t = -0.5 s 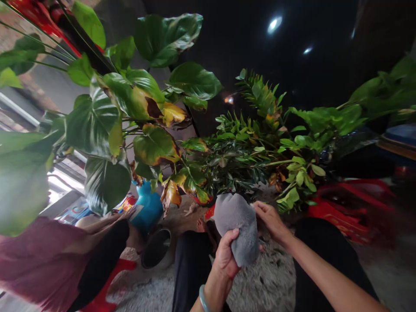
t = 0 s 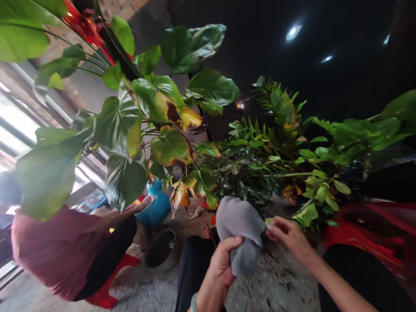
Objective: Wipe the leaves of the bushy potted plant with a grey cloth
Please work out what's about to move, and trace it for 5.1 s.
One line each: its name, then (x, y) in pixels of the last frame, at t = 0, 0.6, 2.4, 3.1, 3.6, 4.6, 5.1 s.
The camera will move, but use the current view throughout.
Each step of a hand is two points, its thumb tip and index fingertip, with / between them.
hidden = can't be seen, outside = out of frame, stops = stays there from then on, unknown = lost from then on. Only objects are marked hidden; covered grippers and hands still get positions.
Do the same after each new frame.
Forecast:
grey cloth: (240, 231) (219, 209) (249, 181) (271, 196) (267, 207) (259, 207) (252, 216)
left hand: (241, 236)/(241, 234) (219, 214)/(215, 208) (248, 186)/(244, 183) (264, 197)/(262, 192) (260, 206)/(258, 201) (252, 209)/(251, 201) (246, 216)/(245, 210)
right hand: (268, 222)/(274, 232) (283, 210)/(288, 208) (289, 205)/(289, 204) (291, 206)/(291, 205) (292, 207)/(293, 206) (293, 208)/(292, 206) (290, 204)/(289, 202)

